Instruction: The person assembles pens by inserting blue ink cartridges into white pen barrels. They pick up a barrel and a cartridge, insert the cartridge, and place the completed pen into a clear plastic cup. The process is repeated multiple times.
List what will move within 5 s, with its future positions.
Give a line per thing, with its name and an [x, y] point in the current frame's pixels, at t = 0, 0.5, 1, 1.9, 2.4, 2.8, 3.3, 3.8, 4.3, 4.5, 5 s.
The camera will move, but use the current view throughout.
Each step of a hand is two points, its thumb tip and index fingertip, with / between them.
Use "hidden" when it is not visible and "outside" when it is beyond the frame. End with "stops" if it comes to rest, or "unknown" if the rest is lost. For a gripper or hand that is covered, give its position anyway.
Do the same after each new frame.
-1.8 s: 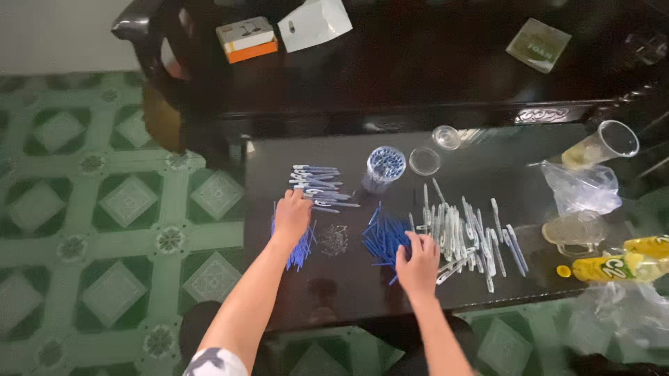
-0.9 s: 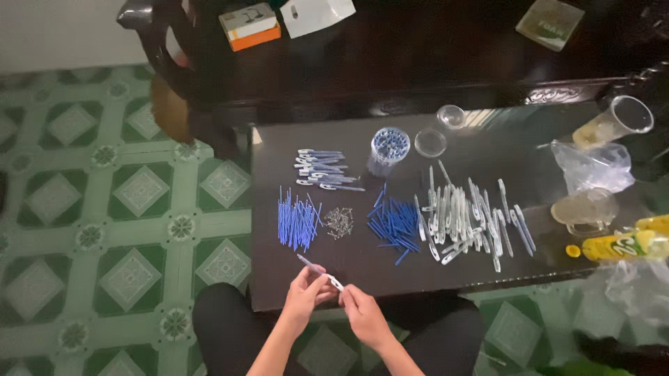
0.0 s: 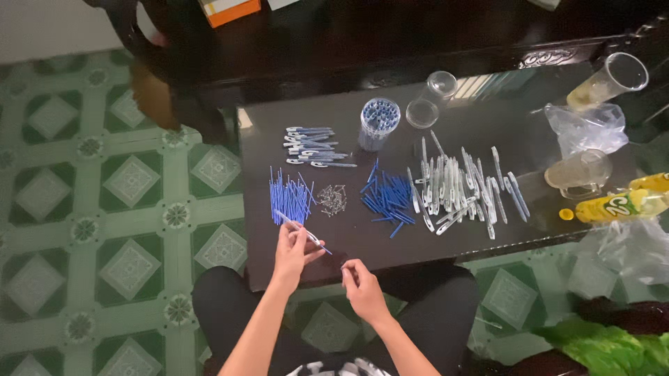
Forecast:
clear white pen barrel: [300, 229] [309, 239] [312, 189] [326, 263] [403, 226] [442, 184] hidden hidden hidden hidden hidden
clear white pen barrel: [333, 164] [333, 164] [333, 164] [333, 164] [333, 164] [333, 164] [335, 176] [333, 229] [304, 258] [281, 242] [282, 236]
thin blue ink cartridge: [325, 249] [331, 262] [347, 258] hidden hidden hidden hidden hidden hidden hidden hidden
dark blue pen tube: [347, 272] hidden hidden [367, 228] hidden hidden hidden hidden hidden hidden hidden
left hand: [304, 229]/[304, 229] [313, 242]/[313, 241] [321, 192]/[319, 191] [331, 272]/[330, 270] [398, 263]/[394, 249] [328, 168]/[325, 166] [321, 180]/[333, 168] [339, 234]/[340, 235] [307, 256]/[310, 260] [289, 240]/[291, 243] [289, 235]/[289, 233]
right hand: [344, 269]/[340, 275] [336, 268]/[340, 278] [354, 269]/[349, 278] [373, 228]/[366, 222] [401, 221]/[395, 233] [425, 201]/[434, 192] [340, 265]/[335, 267] [353, 252]/[350, 273] [333, 277]/[332, 286] [337, 280]/[339, 291] [316, 276]/[323, 261]

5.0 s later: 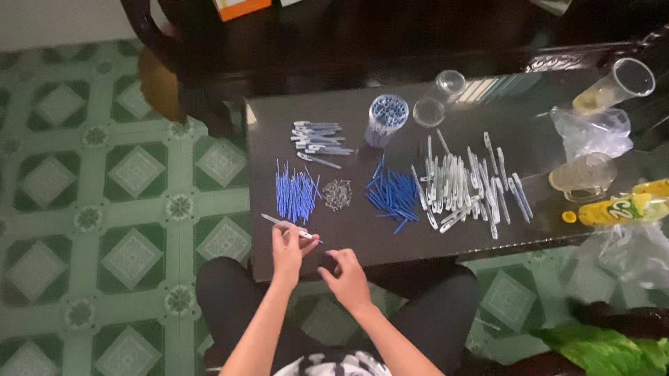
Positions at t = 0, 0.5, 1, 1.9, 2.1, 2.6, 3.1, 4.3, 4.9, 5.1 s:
clear white pen barrel: [287, 227] [309, 236] [277, 175] [262, 189] [288, 226] [419, 210] hidden hidden hidden hidden
clear white pen barrel: [319, 160] [319, 160] [319, 160] [319, 160] [319, 160] [319, 160] [326, 157] [302, 243] [300, 237] [293, 233]
thin blue ink cartridge: hidden [329, 254] [341, 232] [316, 215] [317, 199] hidden hidden hidden hidden hidden
left hand: [294, 227]/[295, 225] [315, 237]/[314, 234] [283, 176]/[282, 175] [273, 189]/[273, 188] [293, 228]/[297, 228] [344, 208]/[345, 207] [315, 160]/[322, 154] [302, 244]/[301, 246] [303, 237]/[300, 239] [294, 232]/[293, 232]
right hand: [320, 268]/[327, 254] [329, 258]/[327, 250] [345, 250]/[344, 245] [317, 224]/[316, 225] [315, 218]/[316, 216] [422, 225]/[417, 229] [416, 245]/[412, 244] [336, 265]/[334, 266] [339, 259]/[338, 263] [338, 261]/[341, 265]

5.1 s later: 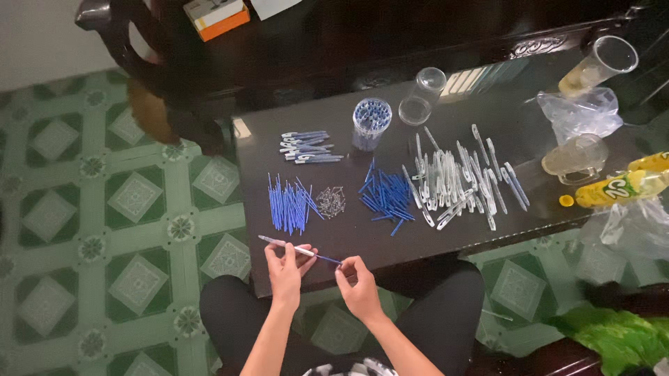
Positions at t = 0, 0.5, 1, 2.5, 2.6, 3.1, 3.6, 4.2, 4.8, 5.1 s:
clear white pen barrel: [286, 247] [301, 229] [322, 190] [358, 225] [374, 219] [445, 171] hidden hidden hidden hidden
clear white pen barrel: [319, 159] [319, 159] [319, 159] [319, 159] [319, 159] [320, 161] [321, 221] [310, 257] [302, 245] [308, 249]
thin blue ink cartridge: hidden [332, 252] [354, 251] hidden hidden hidden hidden hidden hidden hidden
left hand: [289, 244]/[288, 245] [302, 229]/[301, 227] [325, 192]/[323, 190] [352, 242]/[358, 238] [369, 238]/[368, 231] [301, 170]/[306, 166] [333, 234]/[332, 232] [313, 250]/[316, 251] [315, 246]/[318, 246] [318, 249]/[322, 250]
right hand: [336, 269]/[339, 273] [339, 258]/[336, 266] [362, 266]/[354, 272] [351, 223]/[352, 227] [369, 217]/[365, 222] [430, 189]/[437, 177] [345, 247]/[338, 248] [335, 277]/[334, 279] [341, 278]/[338, 280] [335, 270]/[330, 271]

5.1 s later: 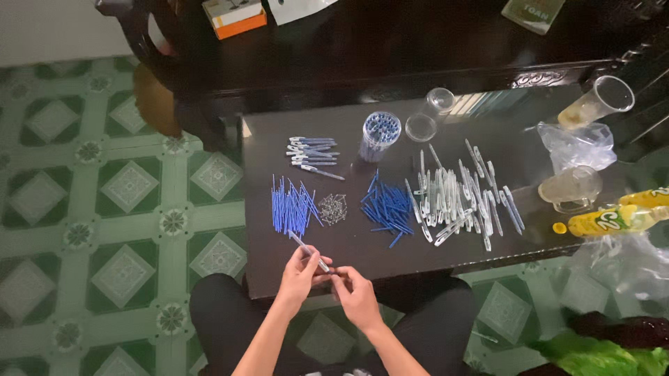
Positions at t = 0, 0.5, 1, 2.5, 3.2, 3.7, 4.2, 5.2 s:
clear white pen barrel: [309, 252] [311, 250] [297, 223] [452, 190] hidden hidden hidden hidden
clear white pen barrel: [322, 172] [322, 172] [322, 172] [322, 172] [320, 221] [306, 267] [296, 246] [297, 241]
left hand: [318, 254]/[321, 255] [318, 254]/[321, 257] [306, 227]/[306, 230] [321, 195]/[324, 191] [325, 223]/[326, 224] [311, 269]/[313, 272] [300, 248]/[303, 248] [302, 244]/[303, 246]
right hand: [333, 276]/[328, 277] [332, 276]/[331, 280] [344, 288]/[340, 294] [447, 198]/[449, 203] [348, 233]/[344, 238] [328, 282]/[327, 295] [335, 286]/[333, 287] [337, 284]/[337, 295]

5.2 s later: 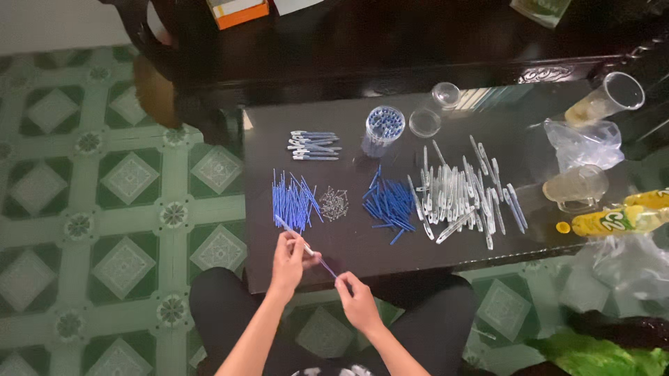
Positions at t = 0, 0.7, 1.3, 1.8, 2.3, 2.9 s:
clear white pen barrel: [296, 236] [305, 179] [313, 259] [448, 193] hidden hidden
clear white pen barrel: [316, 158] [316, 158] [316, 158] [316, 158] [315, 164] [308, 260]
thin blue ink cartridge: [329, 269] [339, 255] hidden hidden hidden hidden
left hand: [301, 239]/[303, 241] [312, 182]/[310, 183] [316, 264]/[316, 263] [328, 205]/[329, 203] [305, 166]/[307, 167] [315, 266]/[315, 260]
right hand: [336, 279]/[336, 291] [344, 265]/[335, 272] [321, 252]/[318, 253] [441, 197]/[446, 200] [402, 212]/[400, 205] [332, 273]/[332, 290]

